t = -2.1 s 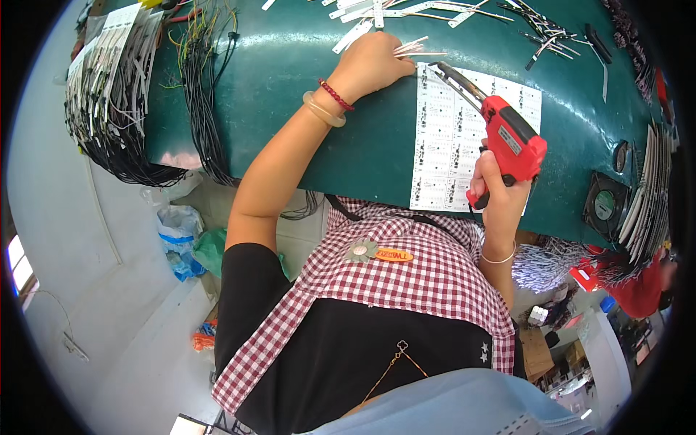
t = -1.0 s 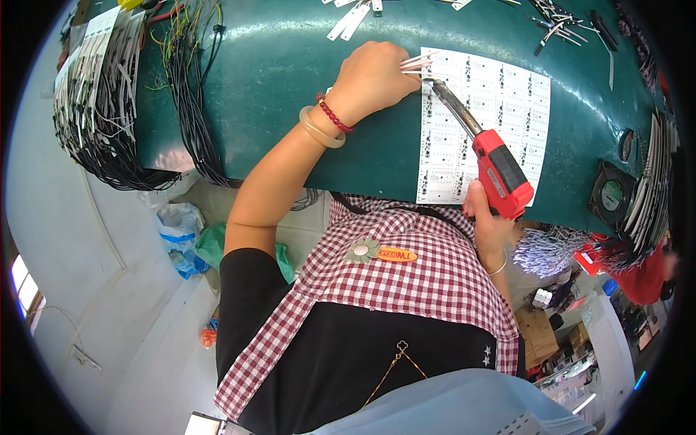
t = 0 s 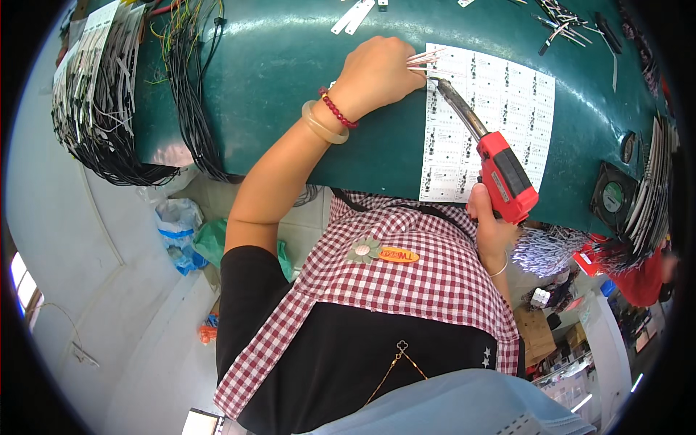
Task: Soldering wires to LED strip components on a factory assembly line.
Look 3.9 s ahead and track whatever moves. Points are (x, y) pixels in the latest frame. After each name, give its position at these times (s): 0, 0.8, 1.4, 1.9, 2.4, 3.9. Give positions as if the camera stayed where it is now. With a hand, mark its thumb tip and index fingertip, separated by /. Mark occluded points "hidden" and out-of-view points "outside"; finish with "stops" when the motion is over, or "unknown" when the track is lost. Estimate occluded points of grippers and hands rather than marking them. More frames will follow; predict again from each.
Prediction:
red soldering gun: (501, 170) (498, 172) (560, 193) (535, 136) (524, 131) (515, 127)
bunch of white wired LED strips: (417, 59) (419, 60) (414, 35) (414, 29) stops
white LED strip with wire: hidden (333, 86) (388, 71) stops
right hand: (471, 189)/(483, 173) (467, 190)/(478, 176) (539, 205)/(539, 185) (513, 157)/(510, 143) (498, 152)/(497, 138) (491, 151)/(493, 140)

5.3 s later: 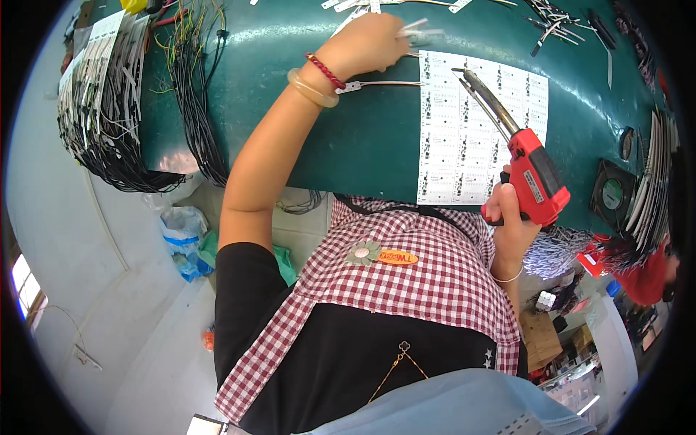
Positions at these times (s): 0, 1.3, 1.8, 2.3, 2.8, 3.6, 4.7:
red soldering gun: (532, 167) (495, 169) (501, 174) (500, 173) (530, 197) (500, 196) (498, 190)
bunch of white wired LED strips: (410, 28) (413, 73) (414, 73) (414, 74) (420, 53) (394, 115) (396, 111)
white LED strip with wire: hidden (423, 91) (424, 96) (424, 95) (356, 94) stops
left hand: (402, 44)/(388, 46) (413, 84)/(399, 90) (411, 82)/(396, 87) (413, 83)/(397, 87) (411, 67)/(401, 66) (403, 115)/(395, 113) (400, 110)/(392, 109)
right hand: (504, 184)/(509, 166) (473, 188)/(478, 180) (477, 193)/(474, 192) (477, 191)/(471, 203) (505, 209)/(506, 191) (479, 212)/(481, 196) (474, 209)/(473, 205)

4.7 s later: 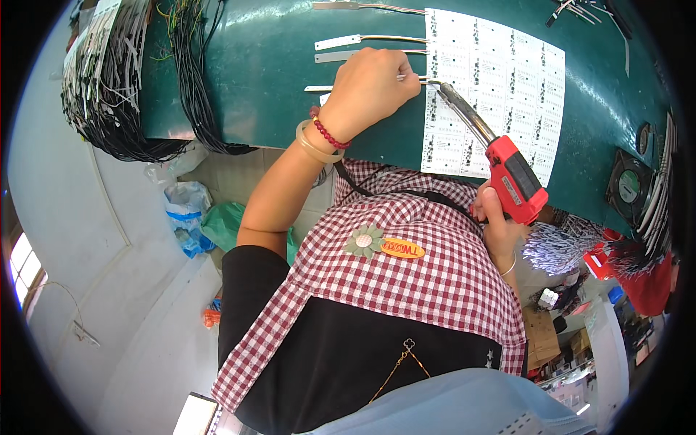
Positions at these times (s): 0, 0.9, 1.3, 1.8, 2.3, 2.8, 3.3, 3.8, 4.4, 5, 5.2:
red soldering gun: (511, 172) (536, 181) (546, 164) (521, 172) (514, 176) (513, 182) (536, 192) (522, 199) (510, 197) stops
white LED strip with wire: (422, 83) (423, 83) (350, 70) stops
white LED strip with wire: hidden hidden hidden (326, 103) (326, 103) (328, 98) (349, 79) stops
left hand: (407, 77)/(398, 77) (409, 76)/(401, 74) (411, 69)/(407, 67) (410, 82)/(397, 84) (411, 82)/(398, 84) (413, 83)/(401, 83) (404, 66)/(400, 64) (411, 111)/(402, 113) (413, 106)/(399, 109) stops
right hand: (484, 190)/(483, 186) (510, 196)/(506, 172) (535, 180)/(519, 159) (501, 190)/(497, 170) (490, 195)/(489, 180) (489, 199)/(487, 183) (514, 206)/(512, 180) (500, 217)/(500, 193) (483, 215)/(483, 200) (485, 213)/(485, 199) (488, 214)/(489, 196)

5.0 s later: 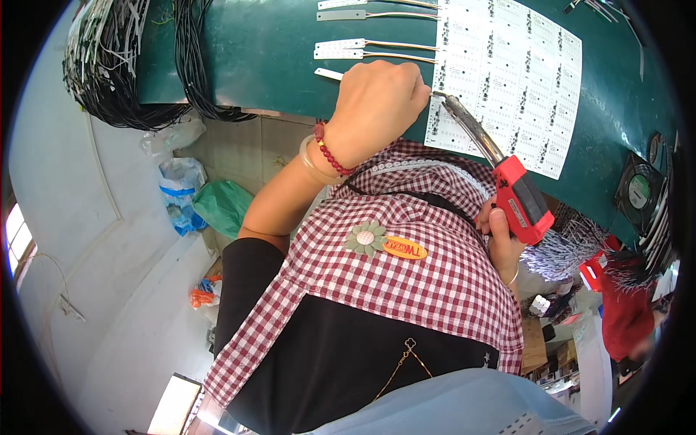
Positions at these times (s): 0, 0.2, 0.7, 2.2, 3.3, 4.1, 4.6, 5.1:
red soldering gun: (519, 194) (523, 195) (524, 192) (523, 195) (529, 168) (523, 171) (540, 179) (526, 169)
white LED strip with wire: (358, 53) (358, 53) (358, 53) (358, 53) (331, 54) (328, 90) (323, 88) (328, 69)
white LED strip with wire: (332, 74) (328, 74) (327, 76) (329, 83) (322, 85) stops
left hand: (422, 87)/(407, 90) (419, 86)/(405, 89) (416, 85)/(405, 88) (417, 87)/(404, 89) (417, 58)/(410, 57) (416, 59)/(408, 66) (424, 64)/(416, 61) (417, 60)/(406, 61)
right hand: (489, 210)/(490, 195) (493, 211)/(495, 192) (496, 209)/(496, 188) (497, 212)/(494, 192) (503, 185)/(500, 166) (499, 189)/(497, 171) (516, 195)/(513, 170) (502, 186)/(499, 168)

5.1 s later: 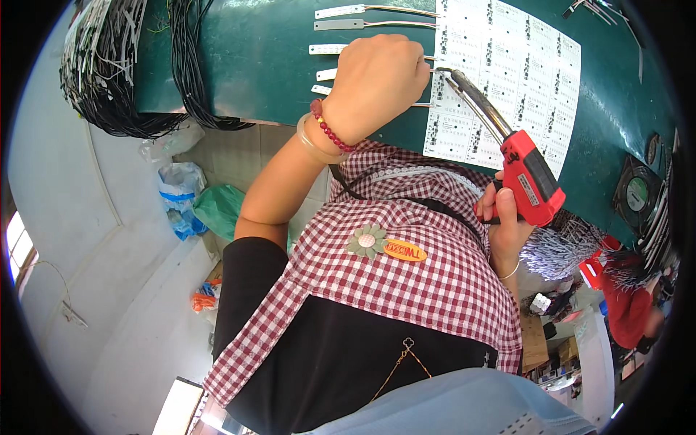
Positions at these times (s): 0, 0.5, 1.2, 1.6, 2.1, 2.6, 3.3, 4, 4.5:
red soldering gun: (526, 171) (526, 174) (527, 175) (556, 183) (576, 177) (586, 165) (587, 152) (599, 175) (605, 182)
white circuit board panel: (506, 84) (506, 84) (506, 84) (506, 84) (500, 79) (502, 73) (502, 57) (505, 67) (505, 67)
white LED strip with wire: (328, 74) (327, 74) (329, 63) (329, 61) (353, 50) stops
left hand: (417, 64)/(406, 65) (416, 64)/(404, 65) (418, 63)/(406, 66) (418, 61)/(404, 65) (398, 80)/(397, 58) (427, 153)/(420, 114) (422, 125)/(425, 96) outside outside
right hand: (503, 188)/(500, 170) (504, 193)/(500, 173) (504, 193)/(495, 192) (539, 199)/(527, 172) (567, 195)/(548, 161) (578, 185)/(560, 151) (581, 167)/(562, 135) (591, 186)/(577, 154) (595, 195)/(584, 162)

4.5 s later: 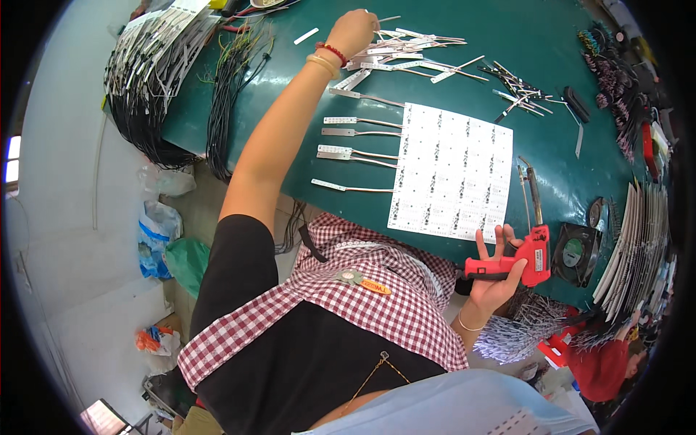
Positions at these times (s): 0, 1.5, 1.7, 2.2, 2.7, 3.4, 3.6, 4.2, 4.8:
red soldering gun: (535, 251) (530, 252) (519, 261) (469, 272) (461, 266) (458, 275) (456, 275) (473, 281) (463, 293)
bunch of white wired LED strips: (381, 24) (390, 29) (404, 105) (386, 188) (390, 182) (392, 183) (392, 183) (390, 159) (380, 213)
white LED strip with wire: hidden hidden hidden (394, 201) (396, 195) (397, 195) (397, 195) (382, 191) (382, 191)
left hand: (375, 30)/(375, 28) (393, 39)/(397, 41) (411, 125)/(404, 129) (386, 199)/(377, 197) (388, 191)/(377, 190) (390, 192)/(379, 190) (390, 191)/(379, 190) (380, 165)/(379, 163) (385, 213)/(377, 212)
right hand: (526, 262)/(516, 240) (521, 267)/(507, 240) (509, 277)/(494, 250) (457, 288)/(450, 270) (443, 281)/(442, 267) (436, 286)/(438, 279) (433, 286)/(435, 279) (453, 292)/(454, 273) (445, 306)/(440, 301)

